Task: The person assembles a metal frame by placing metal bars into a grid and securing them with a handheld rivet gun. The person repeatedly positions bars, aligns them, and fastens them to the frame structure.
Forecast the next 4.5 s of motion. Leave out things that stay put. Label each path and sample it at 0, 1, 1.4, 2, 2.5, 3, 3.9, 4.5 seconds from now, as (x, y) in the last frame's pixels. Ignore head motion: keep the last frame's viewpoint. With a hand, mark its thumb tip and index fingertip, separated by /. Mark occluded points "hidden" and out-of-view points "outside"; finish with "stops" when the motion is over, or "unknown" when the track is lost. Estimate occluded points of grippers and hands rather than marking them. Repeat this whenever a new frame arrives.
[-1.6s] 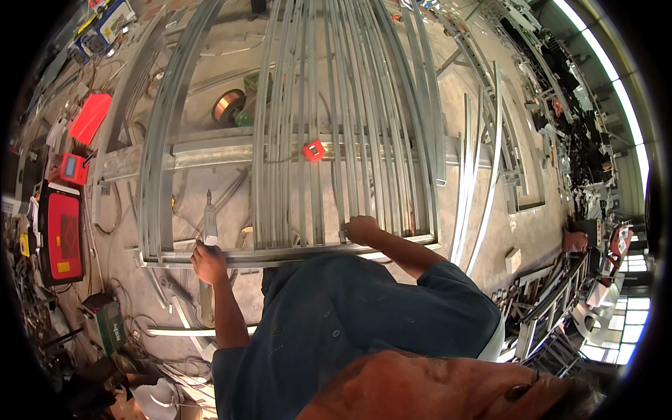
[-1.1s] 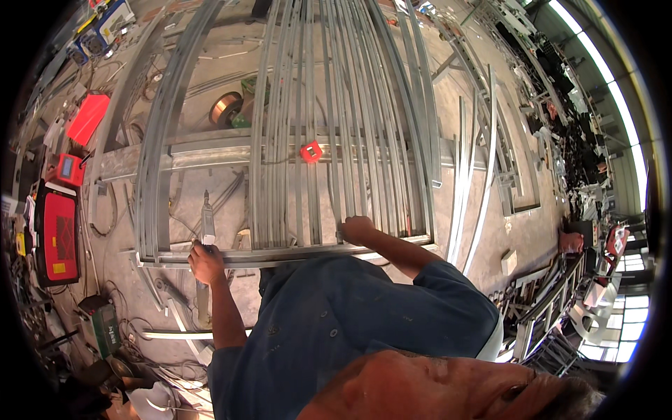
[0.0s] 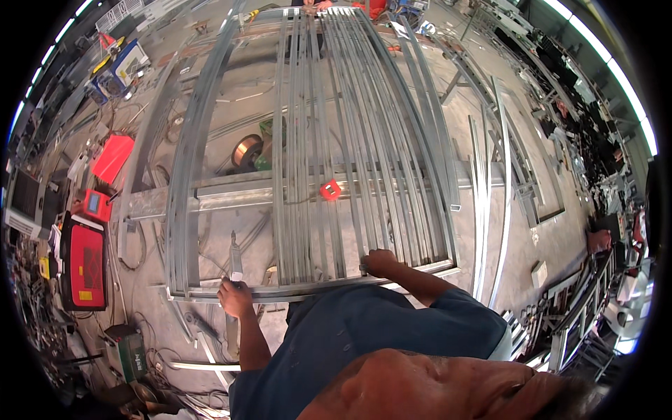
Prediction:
right hand: (368, 268)/(369, 265) (367, 269)/(369, 266) (368, 267)/(370, 267) (367, 268)/(367, 266) (366, 259)/(371, 257) (354, 268)/(367, 264) (363, 259)/(372, 254) (364, 246)/(378, 243)

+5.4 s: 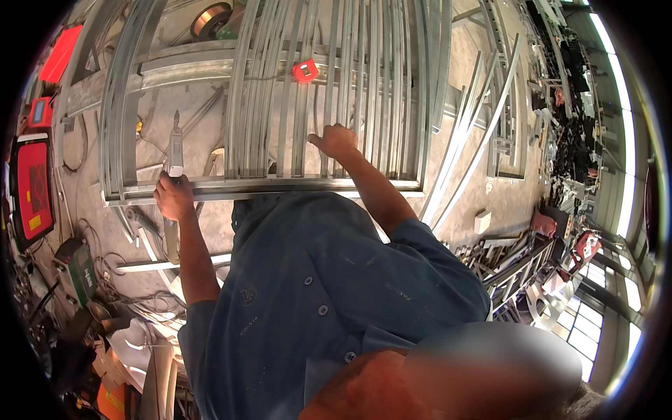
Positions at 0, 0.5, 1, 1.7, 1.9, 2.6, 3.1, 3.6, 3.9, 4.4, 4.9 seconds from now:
long galvanized metal bar: (309, 40) (309, 40) (309, 40) (309, 40) (309, 40) (309, 40) (309, 40) (309, 40) (313, 20) (324, 31) (324, 35)
left hand: (179, 177)/(165, 173) (180, 178)/(164, 173) (178, 188)/(155, 174) (182, 197)/(151, 187) (176, 193)/(149, 184) (181, 200)/(155, 189) (180, 188)/(156, 179) (180, 188)/(156, 179) (179, 188)/(155, 180) (176, 188)/(154, 180) (173, 191)/(152, 182)
right hand: (311, 138)/(327, 137) (308, 138)/(327, 132) (307, 136)/(324, 132) (308, 137)/(326, 131) (308, 137)/(325, 132) (305, 135)/(321, 127) (300, 138)/(314, 133) (295, 152)/(307, 137) (301, 159)/(300, 145) (307, 153)/(308, 145) (314, 157)/(311, 146)

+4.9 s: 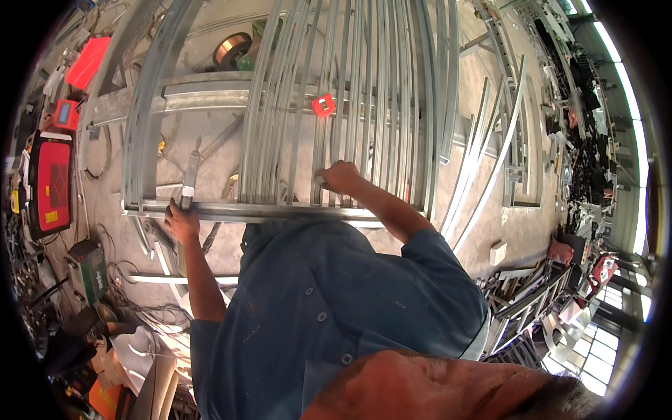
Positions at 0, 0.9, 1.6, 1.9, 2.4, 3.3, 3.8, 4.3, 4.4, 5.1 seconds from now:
silver handheld welding gun: (190, 178) (189, 177) (189, 179) (193, 179) (199, 183) (213, 146) (272, 170) (280, 176) stops
left hand: (189, 210)/(170, 199) (188, 210)/(170, 200) (189, 207)/(173, 195) (195, 198)/(183, 182) (201, 203)/(190, 183) (200, 159)/(200, 158) (261, 175)/(262, 177) (271, 181)/(268, 185) stops
right hand: (323, 186)/(321, 176) (329, 187)/(323, 170) (306, 157)/(336, 129) (309, 159)/(341, 130) (313, 162)/(342, 132) (313, 164)/(333, 153) (311, 165)/(329, 155) stops

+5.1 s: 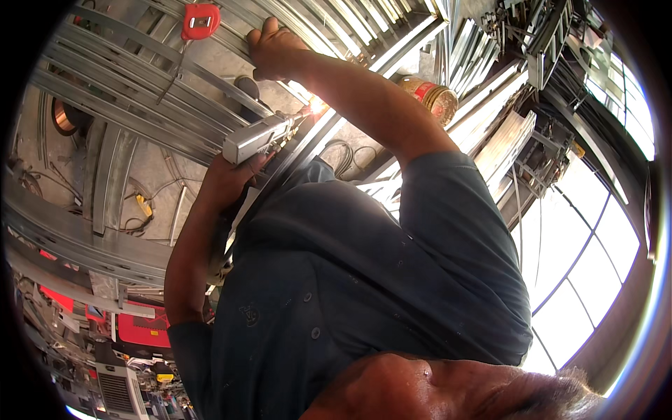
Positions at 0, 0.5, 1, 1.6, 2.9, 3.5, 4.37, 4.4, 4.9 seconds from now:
silver handheld welding gun: (259, 138) (259, 137) (260, 137) (259, 137) (254, 135) (269, 122) stops
left hand: (262, 157)/(262, 158) (262, 158)/(262, 155) (260, 157)/(261, 157) (260, 157)/(260, 158) (256, 156)/(257, 154) (270, 142)/(274, 137) stops

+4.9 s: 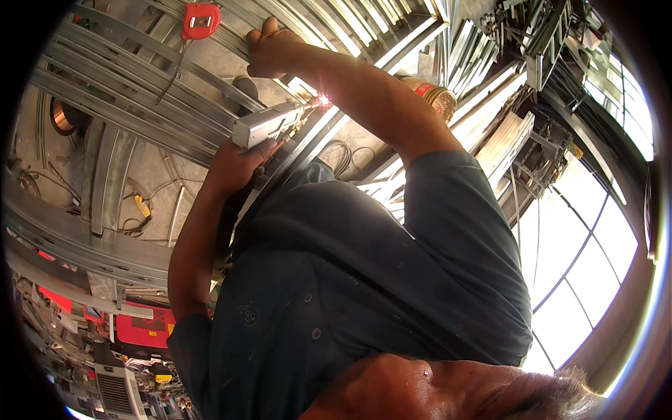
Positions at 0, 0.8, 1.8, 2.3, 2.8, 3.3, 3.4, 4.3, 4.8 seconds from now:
silver handheld welding gun: (269, 124) (268, 125) (267, 125) (264, 133) (184, 229) (191, 234) (191, 233) (193, 227) (192, 227)
red tape measure: (200, 21) (200, 21) (200, 21) (200, 21) (200, 21) (200, 21) (200, 21) (199, 18) outside
left hand: (270, 143)/(272, 140) (268, 143)/(271, 141) (268, 145)/(268, 143) (264, 156)/(260, 152) (206, 232)/(195, 233) (205, 227)/(185, 237) (205, 226)/(186, 237) (210, 227)/(195, 239) (207, 228)/(198, 239)
right hand: (256, 64)/(263, 40) (256, 64)/(263, 42) (256, 64)/(263, 42) (257, 64)/(262, 41) (254, 61)/(259, 32) (250, 57)/(256, 20) (250, 54)/(256, 19) (203, 18)/(189, 3) outside

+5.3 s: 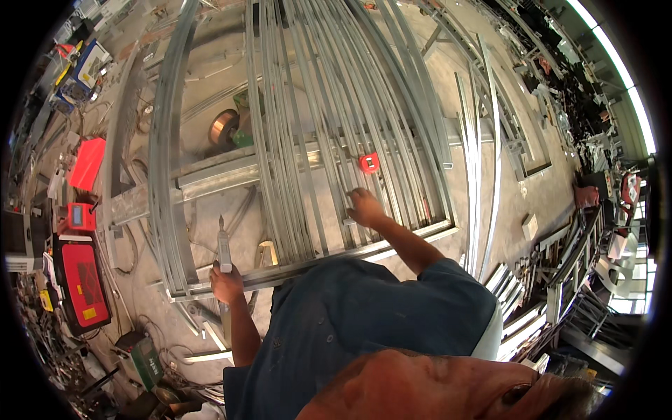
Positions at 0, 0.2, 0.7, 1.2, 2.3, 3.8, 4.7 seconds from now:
short metal spacer block: (351, 220) (352, 217) (350, 220) (350, 216) (333, 231) (342, 230) (340, 231)
long galvanized metal bar: (297, 127) (297, 127) (297, 127) (297, 127) (297, 127) (298, 140) (299, 140)
left hand: (228, 266)/(216, 263) (228, 265)/(216, 262) (228, 263)/(215, 260) (229, 264)/(216, 260) (319, 249)/(313, 238) (335, 239)/(334, 235) (334, 239)/(333, 232)
right hand: (349, 210)/(349, 192) (350, 222)/(348, 208) (357, 219)/(356, 216) (358, 223)/(357, 214) (342, 231)/(341, 227) (331, 217)/(345, 189) (326, 220)/(346, 184)

